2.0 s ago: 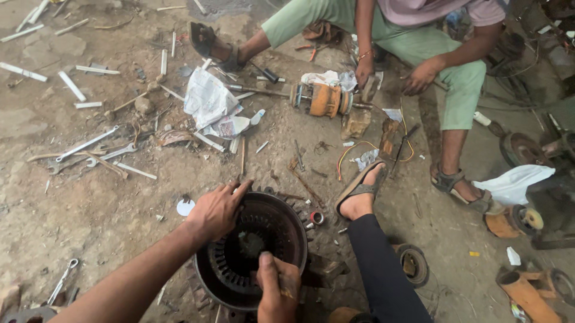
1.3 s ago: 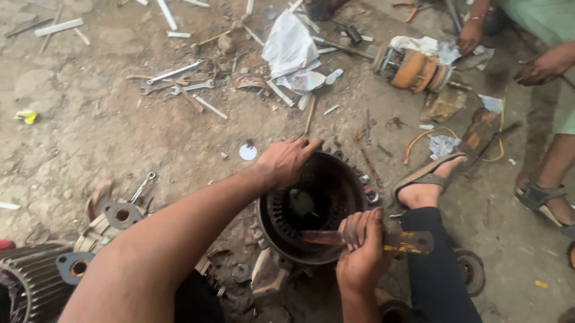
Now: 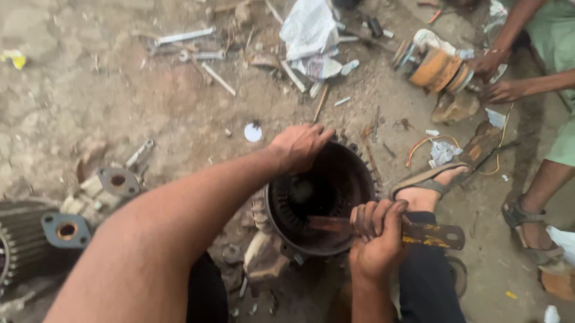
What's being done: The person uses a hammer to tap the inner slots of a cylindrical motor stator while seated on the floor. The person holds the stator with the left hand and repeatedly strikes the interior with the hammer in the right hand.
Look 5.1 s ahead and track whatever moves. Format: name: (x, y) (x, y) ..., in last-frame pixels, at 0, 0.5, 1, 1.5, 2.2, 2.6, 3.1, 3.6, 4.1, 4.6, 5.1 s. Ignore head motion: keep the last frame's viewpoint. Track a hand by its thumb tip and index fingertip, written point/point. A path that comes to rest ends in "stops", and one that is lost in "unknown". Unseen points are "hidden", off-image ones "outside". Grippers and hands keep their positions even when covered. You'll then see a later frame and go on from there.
rusty flat metal blade with yellow paint: (386, 231) (383, 239) (366, 237) (325, 181) (346, 215) (347, 226) (362, 221) (346, 217) (374, 249) (383, 268) (384, 278)
left hand: (310, 153)/(327, 132) (312, 150)/(328, 133) (314, 154)/(328, 136) (319, 153)/(324, 135) (311, 152)/(325, 133) (309, 152)/(325, 132) (318, 157)/(323, 134) (324, 161)/(323, 134) (320, 162)/(321, 135) (321, 164)/(324, 137) (324, 165)/(324, 140)
right hand: (402, 200)/(376, 229) (399, 213)/(375, 238) (378, 209)/(365, 235) (325, 150)/(319, 180) (344, 183)/(339, 212) (344, 190)/(333, 213) (376, 192)/(360, 219) (338, 193)/(338, 220) (351, 233)/(348, 232) (369, 258)/(362, 247) (370, 266)/(362, 254)

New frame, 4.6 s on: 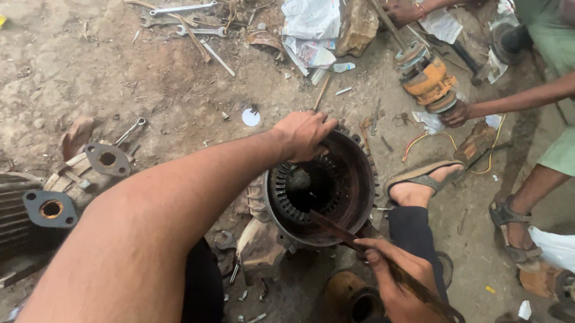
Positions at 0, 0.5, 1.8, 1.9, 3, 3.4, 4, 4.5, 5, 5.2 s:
rusty flat metal blade with yellow paint: (385, 262) (384, 271) (375, 226) (373, 232) (379, 224) (375, 236) (358, 233) (374, 251) (357, 249) (343, 239)
right hand: (370, 251)/(363, 240) (371, 259)/(363, 247) (367, 229)/(361, 211) (363, 234)/(359, 221) (360, 223)/(361, 213) (363, 229)/(357, 216) (344, 220)/(341, 209) (359, 239)/(355, 223) (344, 235)/(339, 221) (336, 232)/(330, 215)

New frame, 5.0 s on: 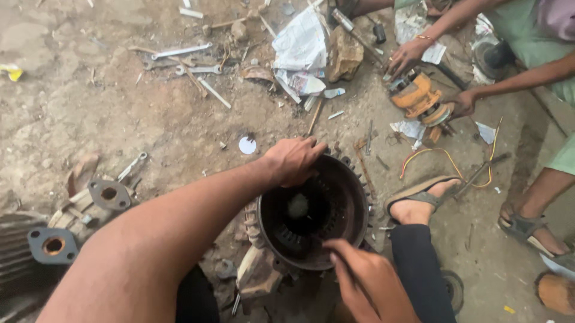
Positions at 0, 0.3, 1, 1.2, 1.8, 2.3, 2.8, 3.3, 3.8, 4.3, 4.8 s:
rusty flat metal blade with yellow paint: (350, 274) (334, 264) (360, 238) (360, 258) (325, 243) (320, 243) (350, 256) (345, 272) (326, 278) (324, 251) (338, 252)
left hand: (315, 175)/(319, 149) (314, 177)/(315, 152) (314, 174)/(318, 150) (320, 175)/(323, 149) (315, 177)/(320, 150) (310, 176)/(316, 150) (307, 174)/(313, 147) (299, 175)/(309, 149) stops
right hand: (337, 259)/(330, 245) (326, 257)/(319, 240) (347, 228)/(340, 218) (347, 255)/(337, 238) (316, 235)/(311, 225) (316, 241)/(310, 232) (337, 248)/(333, 240) (331, 254)/(328, 243) (322, 274)/(312, 253) (310, 242)/(309, 235) (324, 242)/(322, 237)

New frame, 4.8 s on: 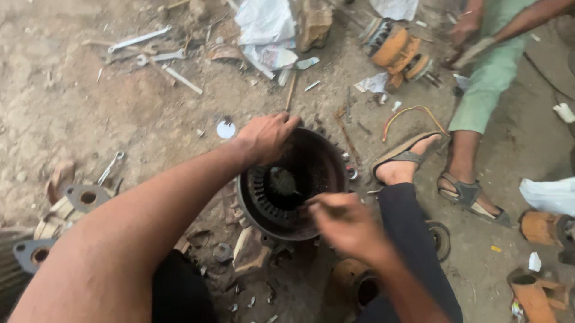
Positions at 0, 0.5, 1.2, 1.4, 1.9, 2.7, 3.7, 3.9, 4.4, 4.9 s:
rusty flat metal blade with yellow paint: (327, 209) (330, 218) (329, 226) (326, 220) (323, 224) (325, 219) (327, 221) (319, 217) hidden hidden
left hand: (287, 146)/(292, 123) (291, 139)/(294, 115) (293, 139)/(295, 119) (292, 140)/(296, 119) (293, 142)/(295, 118) (294, 141)/(301, 113) (297, 142)/(305, 113) (307, 143)/(312, 112) (400, 99)/(397, 57) (386, 100)/(384, 94)
right hand: (313, 203)/(311, 198) (313, 209)/(312, 205) (313, 211)/(311, 206) (311, 210)/(311, 207) (310, 212)/(311, 210) (314, 210)/(314, 209) (318, 215)/(315, 214) (312, 214)/(312, 209) (306, 210)/(306, 208) (310, 217)/(310, 214)

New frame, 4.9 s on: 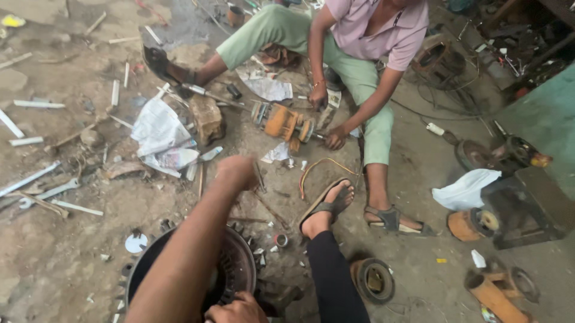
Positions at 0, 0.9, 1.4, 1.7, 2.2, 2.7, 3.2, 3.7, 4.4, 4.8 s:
rusty flat metal blade with yellow paint: hidden hidden outside outside outside outside (189, 317) outside outside hidden
left hand: (249, 175)/(249, 169) (168, 180)/(149, 144) (171, 213)/(166, 176) (261, 190)/(270, 169) (224, 190)/(227, 164) (177, 263)/(160, 216) (164, 265)/(154, 215) (158, 274)/(151, 218) (174, 258)/(162, 211) (180, 259)/(164, 215)
right hand: (213, 322)/(216, 317) outside outside outside outside (194, 322)/(197, 320) (187, 320)/(191, 314) outside outside outside

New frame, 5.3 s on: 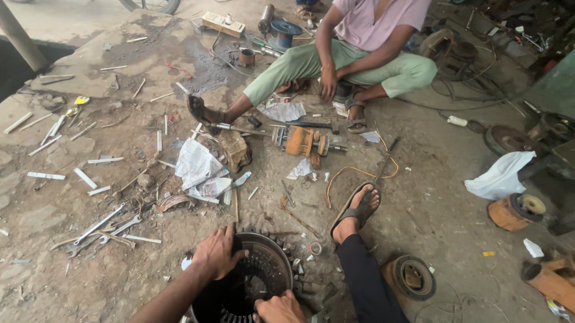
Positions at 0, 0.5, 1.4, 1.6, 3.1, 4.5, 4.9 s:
rusty flat metal blade with yellow paint: hidden hidden (257, 309) (259, 304) (261, 307) (304, 162) (226, 135)
left hand: (248, 252)/(230, 221) (270, 236)/(251, 203) (247, 248)/(233, 226) (239, 255)/(228, 233) (255, 218)/(236, 190) (216, 224)/(211, 218) (209, 220)/(205, 202)
right hand: (256, 316)/(264, 312) (260, 312)/(266, 310) (254, 307)/(256, 296) (253, 312)/(254, 301) (254, 308)/(257, 309) (298, 160)/(302, 156) (220, 136)/(224, 134)

